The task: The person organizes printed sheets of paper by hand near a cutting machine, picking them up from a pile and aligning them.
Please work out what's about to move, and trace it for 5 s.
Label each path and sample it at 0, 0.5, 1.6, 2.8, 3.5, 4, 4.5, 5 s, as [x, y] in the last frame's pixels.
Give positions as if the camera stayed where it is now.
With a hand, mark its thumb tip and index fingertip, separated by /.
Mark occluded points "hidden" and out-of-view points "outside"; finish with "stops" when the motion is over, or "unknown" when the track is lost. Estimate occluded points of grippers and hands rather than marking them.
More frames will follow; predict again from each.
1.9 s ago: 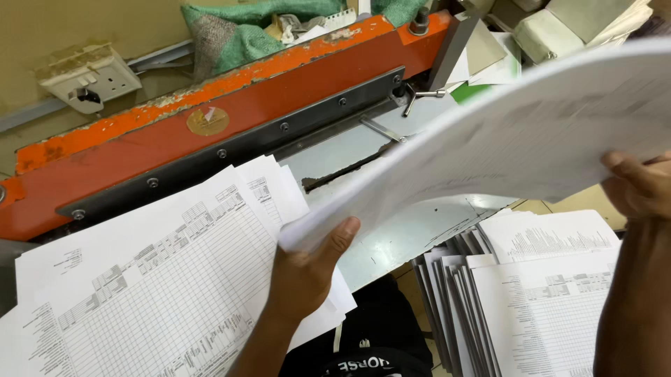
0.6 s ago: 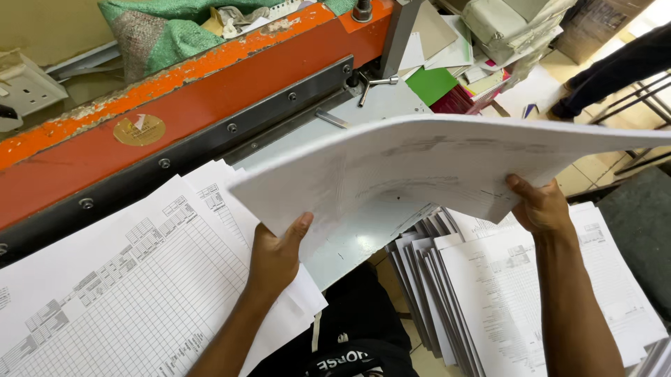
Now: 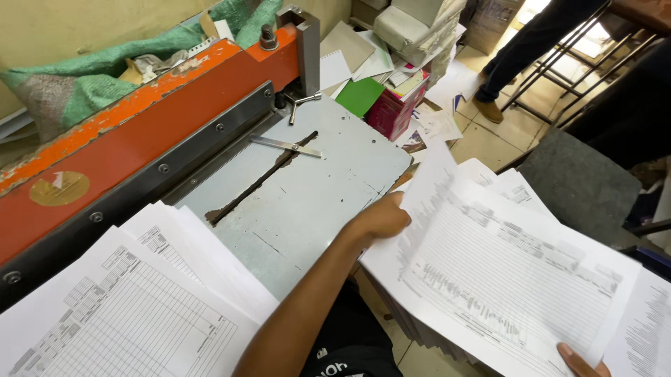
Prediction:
thin stack of printed forms: [503, 270] [515, 255] [460, 226] stops
thick stack of printed forms: [121, 325] [121, 325] outside outside outside outside outside outside
left hand: [399, 224]/[416, 221] [366, 261]/[375, 253] unknown
right hand: [562, 350]/[568, 346] [541, 327]/[534, 324] [220, 340]/[232, 289] [184, 327]/[197, 279] [166, 313]/[184, 277] [162, 333]/[170, 275] [158, 321]/[174, 295] outside/[172, 354]

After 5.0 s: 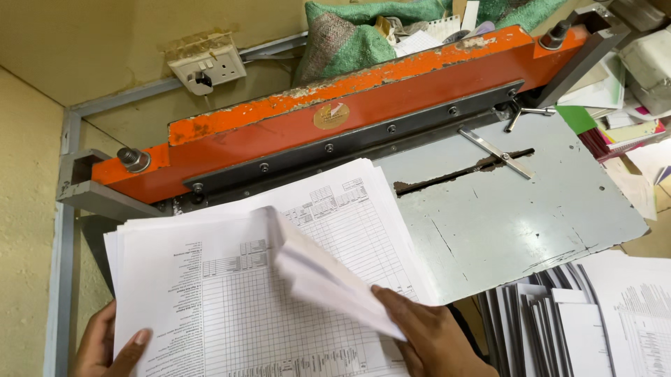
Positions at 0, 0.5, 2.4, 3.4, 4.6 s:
thick stack of printed forms: [267, 293] [248, 316] [386, 266] [658, 160] [619, 130]
left hand: [148, 335]/[131, 303] [151, 320]/[132, 290] [277, 339]/[256, 314] [541, 220]/[507, 209] [491, 191]/[468, 169]
right hand: [394, 335]/[380, 294] outside/[383, 340] [508, 229]/[479, 222] outside outside

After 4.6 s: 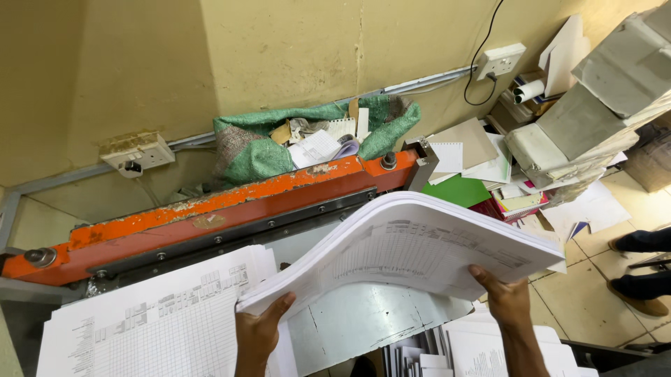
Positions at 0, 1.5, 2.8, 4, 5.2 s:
thick stack of printed forms: [398, 249] [391, 308] [421, 308] [436, 195] [409, 242]
left hand: [293, 300]/[287, 278] [331, 343]/[323, 337] [401, 353]/[366, 310] [318, 333]/[315, 310] [301, 299]/[299, 277]
right hand: [473, 274]/[486, 254] [474, 292]/[505, 287] [438, 353]/[469, 345] [471, 339]/[502, 319] [456, 278]/[489, 299]

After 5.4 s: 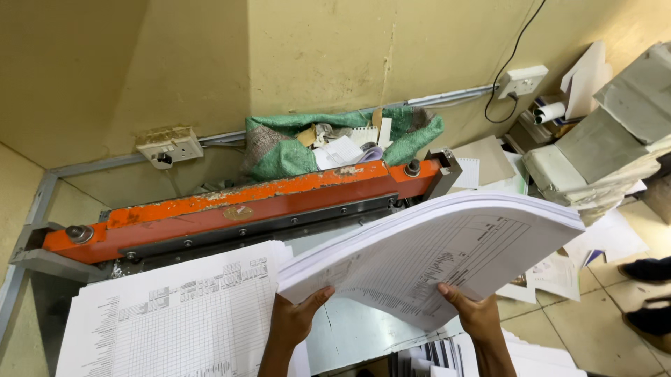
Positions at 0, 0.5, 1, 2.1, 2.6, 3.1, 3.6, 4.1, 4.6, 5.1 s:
thick stack of printed forms: [419, 257] [415, 266] [411, 258] [410, 302] [409, 298] [441, 316] [451, 319] [460, 327] [444, 315] [439, 322]
left hand: [331, 295]/[323, 286] [323, 312]/[331, 302] [329, 302]/[326, 287] [397, 353]/[394, 352] [395, 350]/[392, 346] [297, 322]/[343, 320] [401, 306]/[394, 304] [425, 327]/[400, 295] [437, 341]/[397, 310] [391, 346]/[393, 326]
right hand: [442, 292]/[449, 272] [443, 295]/[447, 286] [434, 300]/[436, 299] unknown

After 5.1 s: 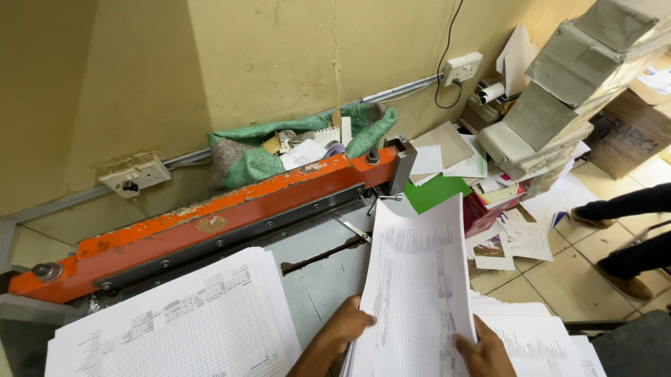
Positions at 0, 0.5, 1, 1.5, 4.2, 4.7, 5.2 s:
thick stack of printed forms: [414, 293] [407, 202] [378, 247] [378, 201] hidden [161, 373] outside
left hand: [373, 324]/[374, 307] [310, 304]/[307, 286] [292, 288]/[283, 271] [300, 258]/[295, 246] unknown
right hand: [456, 339]/[453, 321] [457, 311]/[462, 309] [425, 268]/[427, 257] [417, 244]/[424, 233] [243, 299]/[260, 307] outside outside

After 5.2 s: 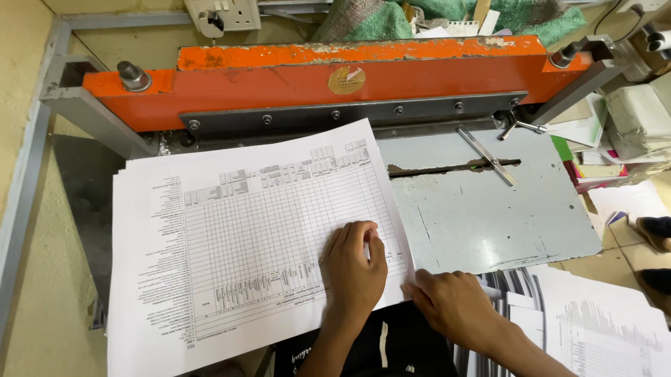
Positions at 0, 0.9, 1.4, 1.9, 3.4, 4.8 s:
thick stack of printed forms: [257, 251] [269, 238] [266, 241] stops
left hand: [372, 241]/[377, 239] [400, 247]/[374, 243] [397, 246]/[373, 241] [400, 242]/[374, 240] [398, 242]/[371, 230] [402, 245]/[362, 207]
right hand: [411, 294]/[433, 299] [433, 305]/[425, 310] [425, 299]/[426, 311] [410, 299]/[427, 309] stops

